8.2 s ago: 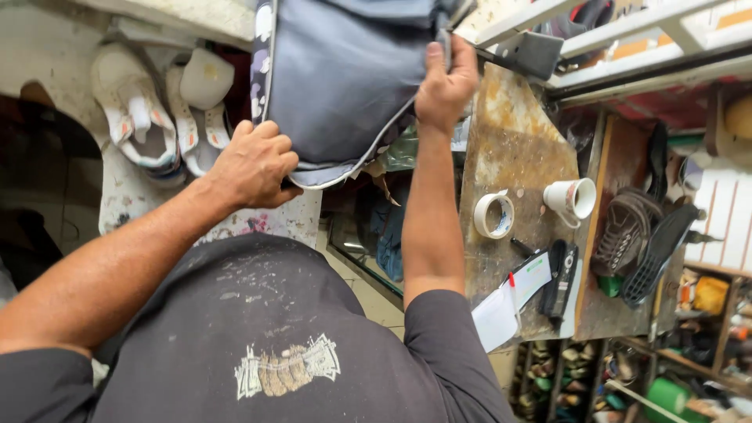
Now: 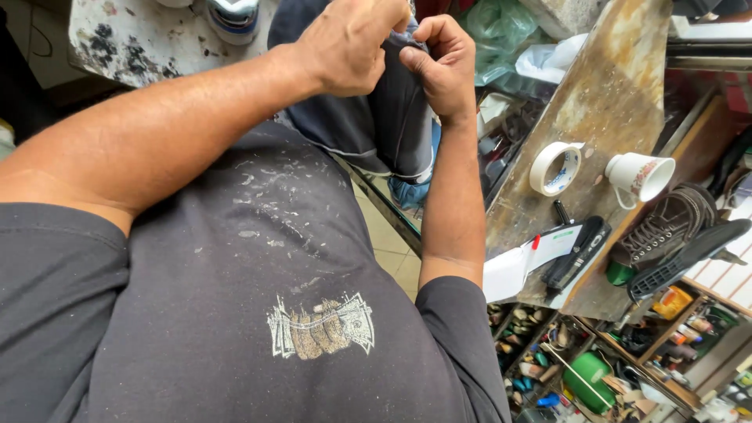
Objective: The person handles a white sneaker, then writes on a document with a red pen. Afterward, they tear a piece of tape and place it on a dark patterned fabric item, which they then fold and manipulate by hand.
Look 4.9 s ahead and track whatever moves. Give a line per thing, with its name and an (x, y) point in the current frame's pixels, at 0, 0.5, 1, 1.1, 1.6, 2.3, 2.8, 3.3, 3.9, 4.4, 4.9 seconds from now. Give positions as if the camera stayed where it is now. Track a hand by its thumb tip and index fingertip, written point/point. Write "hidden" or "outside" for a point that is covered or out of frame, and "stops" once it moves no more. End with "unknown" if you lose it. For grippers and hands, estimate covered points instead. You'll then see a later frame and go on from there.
gray-lined patterned fabric bag: (367, 100) (362, 113) (365, 117) (365, 111) (369, 103) (360, 119) (367, 122) (373, 123) (372, 119) (377, 121) (379, 114)
left hand: (379, 45)/(398, 30) (363, 80)/(383, 37) (366, 79)/(389, 46) (373, 81)/(400, 52) (392, 53)/(408, 57) (362, 114)/(376, 108) (366, 140)/(388, 104) (355, 144)/(365, 107) (367, 123)/(370, 135) (384, 127)/(397, 116) (372, 131)/(386, 116)
right hand: (402, 51)/(419, 37) (417, 77)/(426, 63) (421, 93)/(433, 78) (424, 97)/(436, 81) (429, 112)/(438, 77) (420, 154)/(416, 126) (423, 148)/(418, 115) (437, 121)/(440, 112) (422, 180)/(444, 136) (402, 147)/(402, 145) (418, 147)/(417, 145)

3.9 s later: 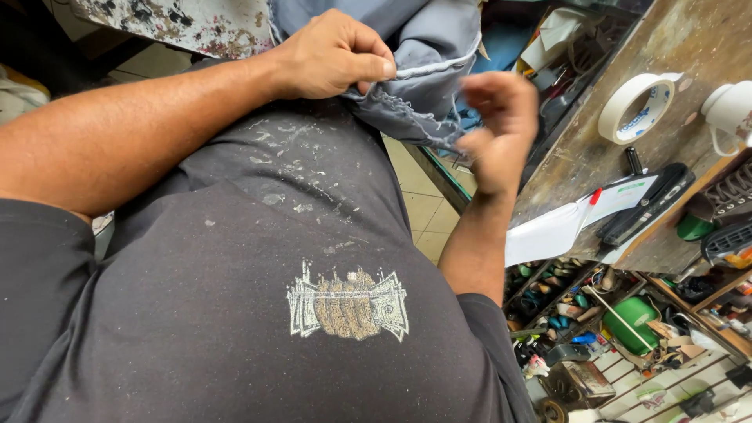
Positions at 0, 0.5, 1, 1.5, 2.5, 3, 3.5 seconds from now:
gray-lined patterned fabric bag: (394, 61) (400, 62) (402, 53) (404, 58) (330, 39) (345, 41) outside
left hand: (387, 66)/(391, 81) (409, 68)/(424, 53) (395, 76)/(410, 56) (397, 89)/(407, 72) (270, 80)/(276, 73) outside outside
right hand: (453, 135)/(481, 79) (430, 94)/(430, 91) (450, 91)/(449, 89) (438, 96)/(458, 83) (370, 71)/(387, 59) (406, 56)/(448, 22) outside

